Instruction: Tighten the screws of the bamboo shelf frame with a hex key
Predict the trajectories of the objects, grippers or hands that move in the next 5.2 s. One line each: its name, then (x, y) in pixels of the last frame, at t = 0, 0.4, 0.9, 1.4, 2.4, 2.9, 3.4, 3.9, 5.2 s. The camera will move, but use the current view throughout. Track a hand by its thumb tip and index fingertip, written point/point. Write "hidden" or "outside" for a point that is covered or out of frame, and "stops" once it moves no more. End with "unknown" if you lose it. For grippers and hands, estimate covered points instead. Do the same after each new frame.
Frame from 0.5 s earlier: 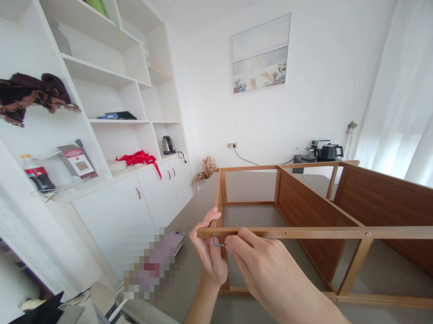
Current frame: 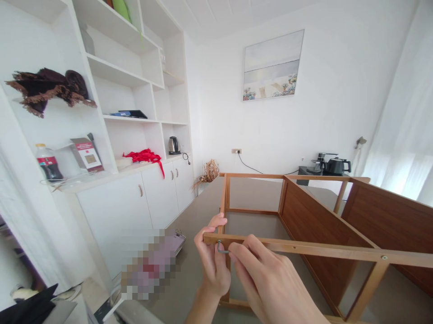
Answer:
right hand: (240, 255)/(236, 266) (240, 254)/(238, 268) (243, 254)/(241, 270) (240, 256)/(237, 271) (239, 256)/(239, 270) (241, 256)/(243, 275) (248, 259)/(246, 277) (243, 254)/(245, 271) (238, 260)/(236, 270)

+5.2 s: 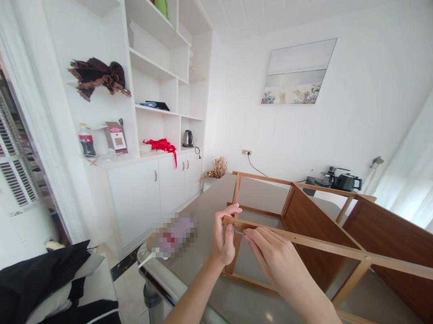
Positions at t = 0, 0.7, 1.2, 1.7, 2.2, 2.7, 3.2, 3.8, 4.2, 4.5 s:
small metal hex key: (239, 232) (240, 232) (240, 232) (243, 231) (255, 223) (254, 222) (259, 220) (241, 232) stops
left hand: (230, 225)/(233, 219) (234, 227)/(233, 218) (234, 226)/(233, 219) (235, 225)/(233, 219) (203, 188)/(206, 191) (198, 211)/(195, 207) (195, 214)/(193, 212) (223, 182)/(223, 190) (241, 195)/(239, 204) (241, 193)/(239, 204)
right hand: (251, 239)/(247, 247) (252, 237)/(247, 245) (253, 237)/(249, 247) (256, 237)/(249, 243) (267, 230)/(261, 233) (266, 229)/(260, 230) (271, 227)/(264, 225) (253, 235)/(251, 245) (253, 236)/(248, 244) (253, 235)/(252, 248)

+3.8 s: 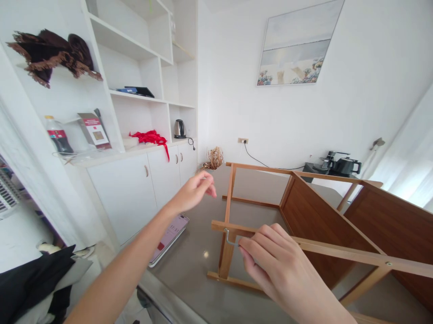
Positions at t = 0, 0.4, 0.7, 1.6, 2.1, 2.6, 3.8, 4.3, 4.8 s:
small metal hex key: (231, 242) (229, 243) (230, 241) (230, 240) (230, 239) (227, 237) (244, 266) (239, 260) (233, 243)
small metal screw: hidden hidden hidden hidden (226, 192) (225, 194) hidden hidden (217, 249)
left hand: (211, 177)/(212, 186) (231, 194)/(229, 205) (230, 192)/(230, 204) (225, 191)/(226, 207) (222, 190)/(224, 205) (221, 191)/(225, 203) (196, 227)/(199, 231) (213, 262)/(215, 258) (210, 251)/(215, 251)
right hand: (246, 246)/(244, 258) (246, 247)/(241, 256) (247, 245)/(245, 261) (248, 245)/(242, 250) (247, 242)/(247, 256) (252, 238)/(243, 243) (261, 279)/(254, 284) (250, 274)/(240, 268) (242, 252)/(235, 252)

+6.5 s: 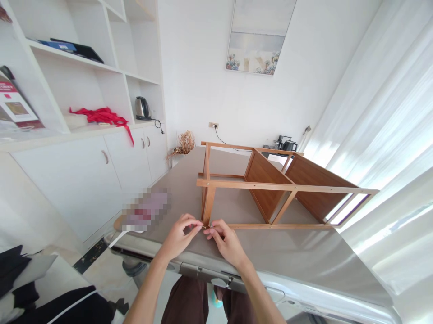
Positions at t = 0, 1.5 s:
small metal hex key: (208, 234) (201, 238)
right hand: (211, 229)/(211, 229) (205, 233)/(201, 234)

